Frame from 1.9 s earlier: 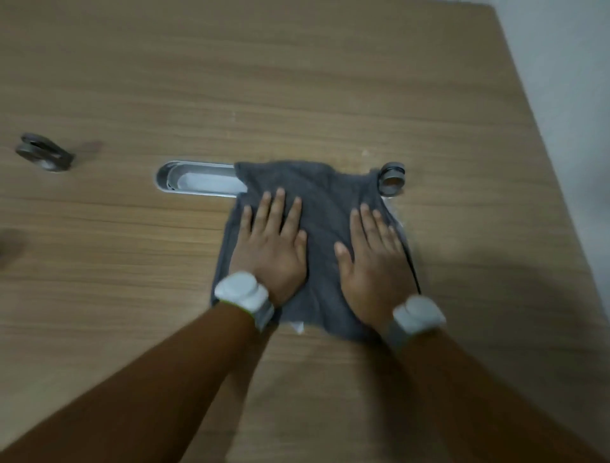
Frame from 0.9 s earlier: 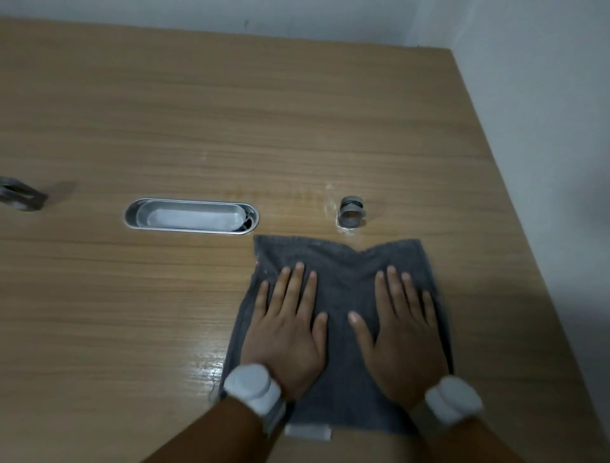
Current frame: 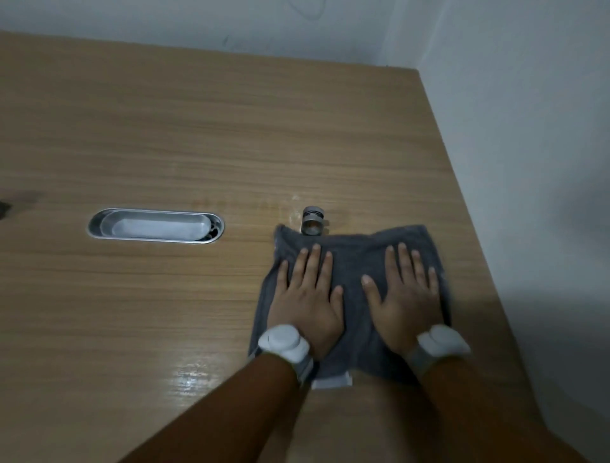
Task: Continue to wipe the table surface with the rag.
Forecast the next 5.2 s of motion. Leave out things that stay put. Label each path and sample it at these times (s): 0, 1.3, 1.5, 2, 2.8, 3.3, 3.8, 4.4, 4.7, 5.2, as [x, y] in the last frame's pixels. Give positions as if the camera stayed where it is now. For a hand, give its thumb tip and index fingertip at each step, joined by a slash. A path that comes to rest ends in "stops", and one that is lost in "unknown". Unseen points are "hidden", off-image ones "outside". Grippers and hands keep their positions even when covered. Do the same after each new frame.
grey rag: [351, 304] [380, 297] [415, 381] [408, 294] [397, 224] [404, 389] [394, 227] [391, 211] [400, 265] [433, 457]
left hand: [338, 284]/[324, 250] [367, 295]/[347, 262] [399, 386]/[371, 339] [405, 278]/[381, 245] [392, 219]/[375, 193] [393, 384]/[370, 337] [397, 213]/[376, 187] [389, 207]/[369, 183] [398, 267]/[377, 235] outside/[398, 401]
right hand: [368, 277]/[392, 249] [394, 289]/[415, 255] [432, 376]/[452, 330] [424, 268]/[443, 244] [410, 207]/[430, 191] [423, 368]/[445, 333] [411, 202]/[430, 184] [407, 198]/[429, 180] [416, 252]/[440, 227] [458, 431]/[487, 387]

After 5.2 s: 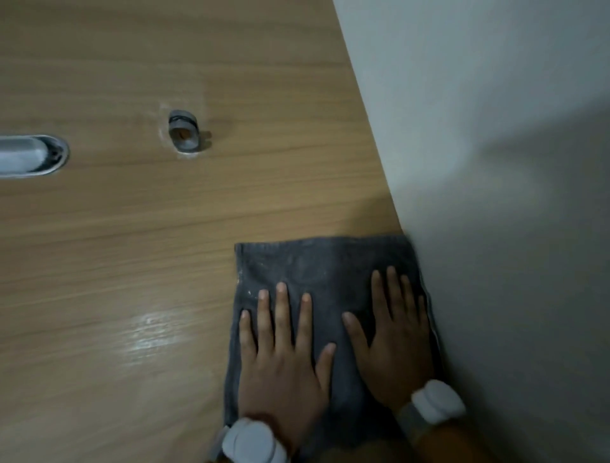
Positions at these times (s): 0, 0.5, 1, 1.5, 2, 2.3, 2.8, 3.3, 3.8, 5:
grey rag: [330, 339] [301, 224] [111, 275] [104, 124] [96, 166] [161, 250] [203, 187] [204, 206] [204, 211] [201, 164]
left hand: [327, 347]/[300, 302] [289, 220]/[268, 188] [92, 256]/[74, 211] [73, 99]/[65, 69] [73, 155]/[69, 121] [146, 260]/[129, 225] [189, 159]/[162, 124] [184, 182]/[155, 148] [155, 188]/[136, 152] [158, 134]/[157, 106]
right hand: [349, 314]/[377, 273] [313, 205]/[340, 178] [117, 258]/[143, 224] [115, 99]/[142, 75] [104, 147]/[132, 114] [160, 230]/[223, 190] [206, 147]/[222, 117] [215, 171]/[236, 145] [233, 176]/[240, 151] [231, 119]/[210, 88]

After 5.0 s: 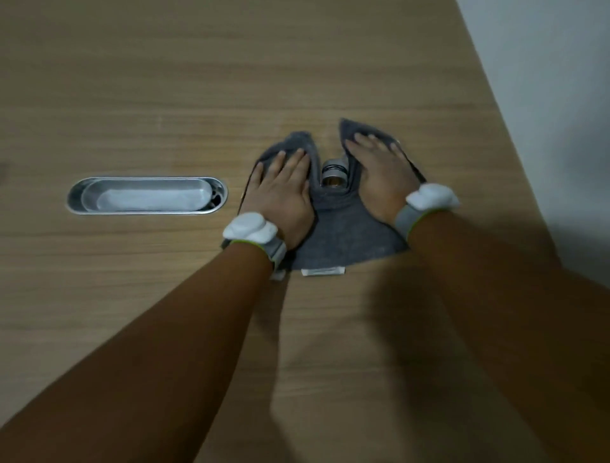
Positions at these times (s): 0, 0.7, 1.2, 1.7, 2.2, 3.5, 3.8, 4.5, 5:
grey rag: [334, 208] [336, 244] [305, 297] [301, 292] [232, 240] [232, 235] [202, 353] [204, 344] [112, 313]
left hand: [304, 180]/[303, 152] [309, 214]/[301, 182] [276, 274]/[260, 233] [254, 259]/[239, 222] [200, 197]/[180, 165] [206, 219]/[189, 177] [163, 339]/[152, 292] [157, 352]/[136, 303] [64, 299]/[42, 259]
right hand: [369, 165]/[351, 134] [366, 208]/[367, 178] [329, 253]/[334, 213] [349, 244]/[366, 217] [246, 207]/[269, 175] [246, 207]/[272, 177] [228, 334]/[264, 285] [211, 339]/[248, 287] [117, 313]/[165, 265]

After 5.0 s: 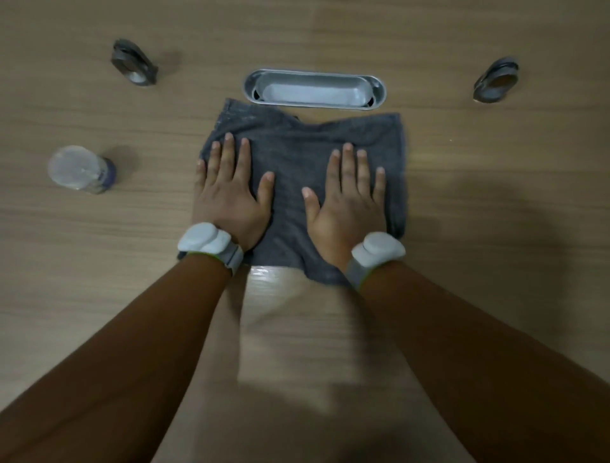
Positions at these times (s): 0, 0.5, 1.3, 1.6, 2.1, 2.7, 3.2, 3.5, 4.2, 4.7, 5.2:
grey rag: [298, 191] [231, 122] [242, 64] [262, 28] [229, 86] [249, 176] [293, 235] [373, 268] [407, 311] [415, 228] [411, 197]
left hand: [267, 174]/[238, 141] [222, 119]/[209, 91] [226, 67]/[207, 41] [238, 11]/outside [217, 87]/[204, 60] [230, 173]/[205, 145] [268, 223]/[234, 189] [347, 264]/[309, 228] [371, 292]/[334, 253] [386, 219]/[355, 181] [380, 192]/[347, 158]
right hand: [310, 189]/[341, 154] [239, 112]/[247, 84] [266, 65]/[282, 36] [279, 2]/outside [237, 77]/[249, 49] [269, 159]/[300, 130] [310, 244]/[336, 202] [381, 253]/[404, 215] [413, 310]/[428, 266] [425, 226]/[446, 188] [421, 179]/[442, 142]

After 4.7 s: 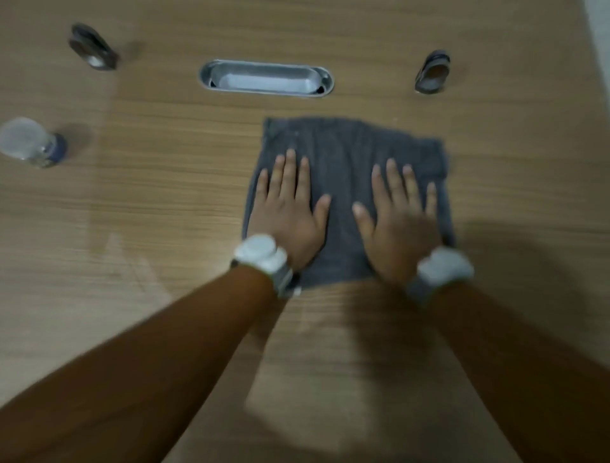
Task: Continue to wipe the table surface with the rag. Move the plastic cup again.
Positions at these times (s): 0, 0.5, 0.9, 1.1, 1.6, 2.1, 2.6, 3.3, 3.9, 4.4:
grey rag: [347, 202] [346, 175] [347, 189] [346, 272] [270, 205] [140, 242] [152, 272] [172, 209] [169, 226] [169, 226]
small clear plastic cup: [31, 142] [31, 142] [31, 142] [31, 142] [31, 142] [31, 142] [31, 142] [31, 142] [31, 142] [27, 131]
left hand: [323, 196]/[297, 162] [320, 172]/[291, 141] [321, 189]/[291, 158] [320, 271]/[292, 232] [243, 202]/[224, 168] [112, 236]/[96, 199] [130, 261]/[119, 221] [146, 198]/[129, 163] outside [28, 149]/[21, 126]
right hand: [361, 204]/[383, 171] [359, 161]/[382, 130] [360, 184]/[383, 152] [354, 277]/[377, 237] [280, 201]/[317, 174] [153, 235]/[192, 200] [164, 283]/[201, 245] [190, 209]/[226, 177] [49, 156]/[73, 116] [22, 144]/[53, 119]

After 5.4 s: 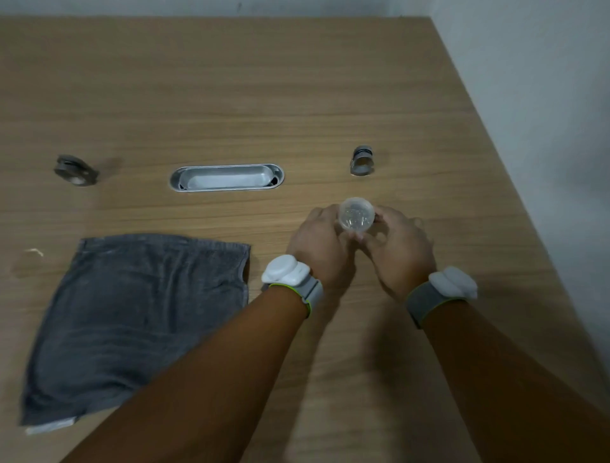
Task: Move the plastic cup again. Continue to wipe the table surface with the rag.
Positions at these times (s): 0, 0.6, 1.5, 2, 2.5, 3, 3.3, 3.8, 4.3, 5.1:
grey rag: [141, 320] [141, 320] [139, 323] [128, 389] [153, 259] [107, 369] [64, 240] outside outside outside
small clear plastic cup: [356, 217] [365, 227] [339, 234] [339, 234] [339, 234] [339, 234] hidden hidden hidden hidden
left hand: [353, 232]/[345, 211] [347, 240]/[337, 213] [130, 296]/[126, 266] [123, 370]/[116, 329] [147, 246]/[134, 219] [97, 352]/[87, 313] [56, 228]/[47, 202] outside outside outside
right hand: [354, 229]/[373, 206] [365, 243]/[385, 216] [165, 294]/[197, 259] [162, 367]/[197, 323] [175, 240]/[203, 209] [129, 348]/[164, 307] [88, 218]/[126, 191] [30, 303]/[72, 266] outside/[28, 255] outside

